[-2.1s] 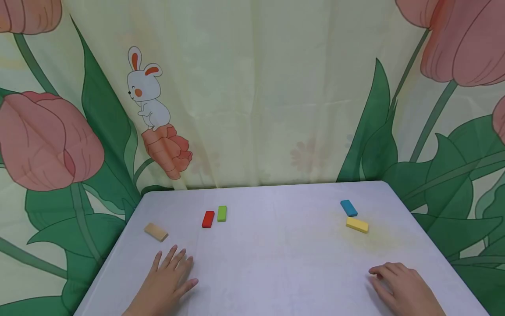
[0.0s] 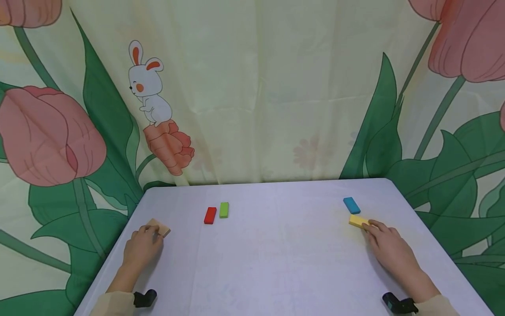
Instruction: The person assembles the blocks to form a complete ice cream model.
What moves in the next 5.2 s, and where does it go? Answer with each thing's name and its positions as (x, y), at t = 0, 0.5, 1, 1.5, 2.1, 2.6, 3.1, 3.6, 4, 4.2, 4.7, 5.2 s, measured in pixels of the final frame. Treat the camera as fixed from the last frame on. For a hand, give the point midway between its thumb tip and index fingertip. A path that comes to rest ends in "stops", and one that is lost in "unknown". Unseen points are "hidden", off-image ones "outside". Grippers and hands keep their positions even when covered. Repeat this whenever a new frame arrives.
plain wooden block: (159, 227) (160, 231) (166, 237) (175, 242) (191, 249) (203, 252) (214, 257) (224, 261) (234, 263) (239, 265) (257, 270) (268, 275)
yellow block: (361, 223) (361, 225) (361, 226) (362, 227) (361, 227) (360, 228) (359, 228) (354, 228) (348, 228) (346, 228) (339, 228) (331, 229)
left hand: (159, 234) (160, 238) (167, 245) (176, 252) (191, 260) (203, 264) (215, 270) (226, 275) (234, 277) (240, 278) (257, 284) (270, 289)
right hand: (370, 233) (373, 234) (374, 235) (374, 235) (374, 235) (373, 235) (372, 234) (367, 232) (362, 232) (359, 232) (351, 232) (343, 231)

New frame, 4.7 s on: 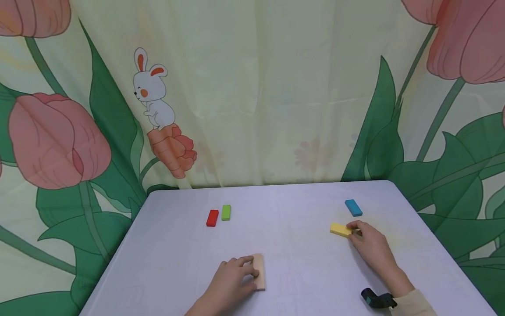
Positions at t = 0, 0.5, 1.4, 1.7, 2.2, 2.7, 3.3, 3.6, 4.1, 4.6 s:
plain wooden block: (259, 272) (270, 277) (285, 281) (289, 282) (292, 283) stops
yellow block: (341, 230) (333, 231) (318, 231) (315, 232) (307, 233) (301, 235) (292, 240) (290, 241) stops
left hand: (259, 286) (272, 291) (289, 296) (291, 298) (295, 298) (296, 299) (293, 286) (291, 265) (280, 240) (281, 241)
right hand: (353, 234) (345, 233) (329, 234) (326, 234) (318, 235) (311, 237) (303, 242) (302, 240) (305, 233) (304, 235)

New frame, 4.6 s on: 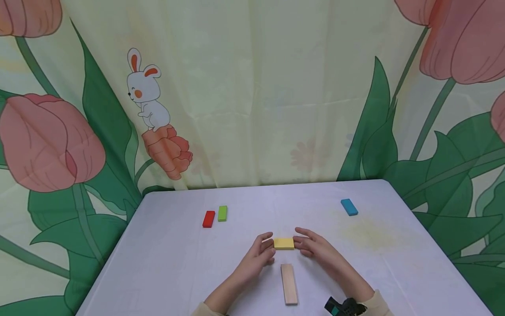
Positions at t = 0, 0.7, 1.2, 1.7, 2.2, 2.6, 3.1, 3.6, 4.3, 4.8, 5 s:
yellow block: (284, 244) (284, 252) (284, 256) stops
blue block: (350, 207) (350, 207) (350, 207) (350, 207) (350, 207) (350, 207) (350, 207) (350, 206) (350, 207) (338, 210) (328, 213)
left hand: (277, 241) (278, 249) (280, 255) (282, 259) (287, 275) (297, 288) stops
right hand: (300, 235) (302, 244) (303, 248) (305, 251) (306, 247) (319, 240) (336, 223) (352, 210) (355, 212) (346, 215) (338, 218)

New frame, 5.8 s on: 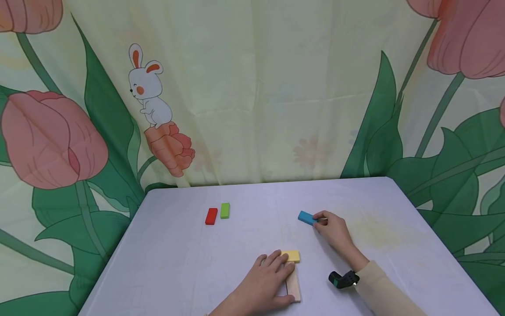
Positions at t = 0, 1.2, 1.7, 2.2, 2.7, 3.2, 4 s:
blue block: (308, 219) (287, 232) (285, 235) (285, 235) (285, 235) (285, 236) (287, 243)
left hand: (300, 286) (300, 285) (300, 285) (293, 255) (277, 232) (276, 232) (278, 239)
right hand: (318, 223) (297, 234) (295, 235) (303, 226) (302, 227) (301, 229) (302, 235)

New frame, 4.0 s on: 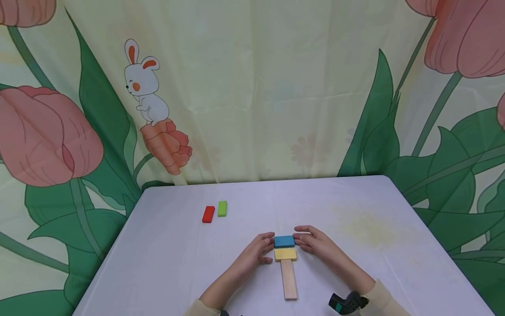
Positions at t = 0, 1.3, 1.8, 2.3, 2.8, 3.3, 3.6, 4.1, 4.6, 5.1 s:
left hand: (276, 237) (276, 243) (270, 246) (262, 244) (251, 236) (237, 226) (232, 222) (230, 218) (225, 210) (226, 211)
right hand: (299, 233) (301, 239) (289, 263) (289, 275) stops

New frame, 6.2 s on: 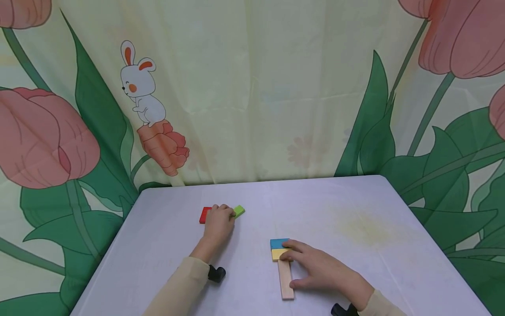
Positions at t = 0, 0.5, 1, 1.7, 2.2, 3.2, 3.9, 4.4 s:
green block: (237, 212) (246, 214) (251, 215) (253, 216) (264, 217) (275, 222) stops
left hand: (236, 218) (245, 220) (250, 220) (252, 221) (263, 222) (274, 225) (267, 217) (269, 219)
right hand: (288, 275) (287, 275) (287, 275) (287, 274) (287, 274) (287, 274) (292, 238) (291, 221)

